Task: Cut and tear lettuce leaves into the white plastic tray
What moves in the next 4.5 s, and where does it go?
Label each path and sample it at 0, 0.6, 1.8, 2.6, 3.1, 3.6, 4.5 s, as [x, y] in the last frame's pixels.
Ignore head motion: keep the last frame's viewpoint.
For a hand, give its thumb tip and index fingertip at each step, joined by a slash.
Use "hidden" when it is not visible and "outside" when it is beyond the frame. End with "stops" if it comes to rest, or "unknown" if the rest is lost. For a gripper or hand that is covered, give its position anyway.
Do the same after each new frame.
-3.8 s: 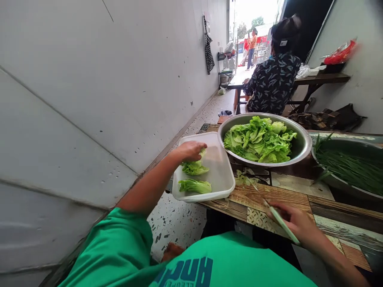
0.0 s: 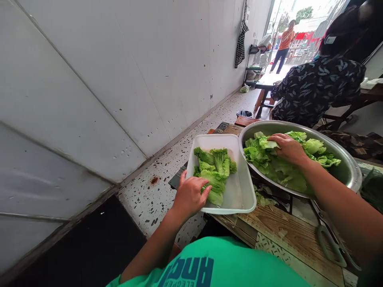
dark green ruffled lettuce leaf: [221, 162] [221, 162] [230, 157] [228, 169] hidden hidden hidden
pale narrow lettuce leaf: hidden hidden hidden hidden hidden [268, 142] [231, 141]
left hand: [210, 186]/[210, 185] [211, 162]/[211, 160] [226, 143]/[225, 147] [225, 151]/[227, 156] [231, 141]/[231, 142] [248, 152]/[242, 154] [227, 156]/[229, 147]
right hand: [276, 148]/[266, 141] [272, 150]/[261, 148] [269, 154]/[252, 139] [227, 156]/[223, 158] [224, 168]/[224, 158] [279, 142]/[272, 138] [245, 141]/[240, 144]

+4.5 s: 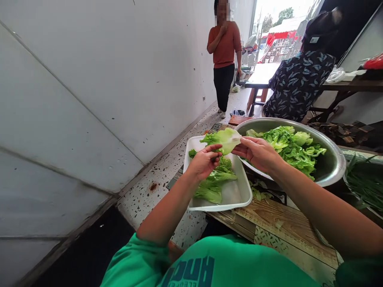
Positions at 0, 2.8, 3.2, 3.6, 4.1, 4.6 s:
large ruffled lettuce leaf: hidden [238, 155] [229, 148] [227, 158] stops
left hand: [220, 156]/[222, 147] [231, 153]/[229, 156] [216, 147]/[214, 146] [219, 155]/[217, 146] [221, 157]/[221, 151] [227, 161]/[227, 158]
right hand: [235, 139]/[231, 143] [234, 131]/[235, 139] [238, 140]/[240, 139] [255, 164]/[241, 153] [244, 159]/[246, 143] [256, 136]/[249, 131]

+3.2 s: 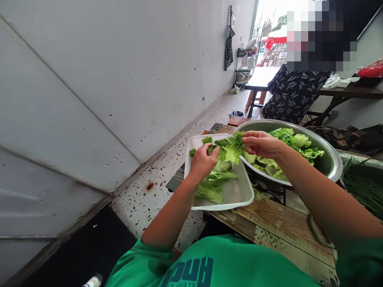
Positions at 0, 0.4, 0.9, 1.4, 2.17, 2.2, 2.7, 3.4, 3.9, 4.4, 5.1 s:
small romaine lettuce head: hidden hidden hidden hidden hidden hidden [254, 138] [225, 138] [239, 140] [243, 137] [234, 147]
large ruffled lettuce leaf: [231, 147] [229, 158] [229, 158] [229, 158] hidden hidden hidden hidden hidden hidden hidden
rounded pale lettuce leaf: hidden hidden [250, 143] [256, 141] [227, 173] stops
white-stemmed lettuce leaf: hidden hidden hidden hidden hidden hidden hidden hidden [206, 145] [230, 163] hidden
left hand: [219, 146]/[216, 145] [221, 154]/[219, 145] [223, 156]/[223, 150] [228, 160]/[229, 157] [215, 149]/[216, 143] [215, 149]/[216, 143] [239, 147]/[240, 148] [227, 152]/[224, 151] [215, 153]/[209, 154] [240, 187]/[251, 189] [235, 160]/[226, 149]
right hand: [240, 140]/[242, 139] [255, 164]/[241, 153] [245, 159]/[246, 143] [257, 136]/[250, 131] [252, 162]/[242, 152] [250, 162]/[242, 153] [265, 134]/[264, 131] [229, 152]/[234, 140] [240, 146]/[238, 143] [248, 147]/[243, 136] [241, 156]/[238, 149]

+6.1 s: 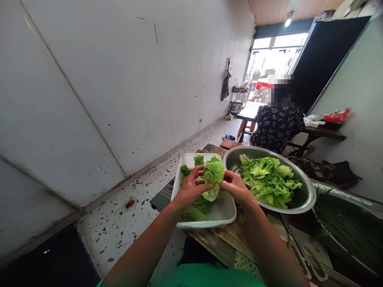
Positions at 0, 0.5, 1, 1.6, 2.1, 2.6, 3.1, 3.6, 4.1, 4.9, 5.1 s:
small romaine lettuce head: [214, 173] [217, 181] [186, 163] [207, 172] [211, 178] [210, 178] [190, 164] [212, 176] [215, 172] [208, 177] [201, 169]
long green lettuce leaf: hidden hidden [228, 172] [213, 210] stops
light green lettuce leaf: hidden hidden hidden hidden hidden hidden [235, 164] [215, 196] stops
pale inner lettuce leaf: hidden hidden hidden hidden hidden hidden hidden hidden hidden [223, 170] [231, 164]
left hand: [216, 184]/[207, 168] [214, 189]/[209, 175] [184, 165]/[184, 165] [211, 175]/[201, 169] [216, 184]/[207, 174] [210, 178]/[203, 174] [188, 166]/[183, 165] [215, 184]/[214, 171] [216, 177]/[214, 170] [212, 174]/[206, 169] [197, 167]/[192, 165]
right hand: [218, 184]/[216, 180] [227, 179]/[225, 172] [233, 172]/[233, 166] [212, 181]/[214, 171] [217, 182]/[216, 177] [220, 180]/[222, 180] [241, 166]/[241, 165] [216, 181]/[212, 174] [215, 179]/[214, 170] [224, 176]/[221, 174] [230, 168]/[231, 171]

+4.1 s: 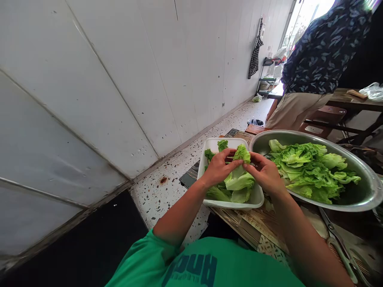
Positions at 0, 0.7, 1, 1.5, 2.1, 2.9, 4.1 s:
scissors with pale green handles: [334, 240] [334, 240] [334, 240] [334, 240] [334, 240] [343, 273] outside
small romaine lettuce head: [241, 156] [233, 161] [226, 153] [221, 153] [258, 191] [297, 232] [307, 242]
pale inner lettuce leaf: hidden [251, 155] [261, 149] [238, 161] stops
left hand: [243, 161]/[241, 154] [238, 158]/[231, 153] [222, 150]/[217, 148] [211, 152]/[213, 150] [264, 199]/[262, 185] [311, 237]/[302, 223] [303, 248]/[314, 237]
right hand: [242, 164]/[240, 155] [252, 161]/[249, 159] [260, 154]/[260, 156] [246, 158]/[250, 149] [278, 198]/[266, 188] outside/[345, 261] [339, 282]/outside

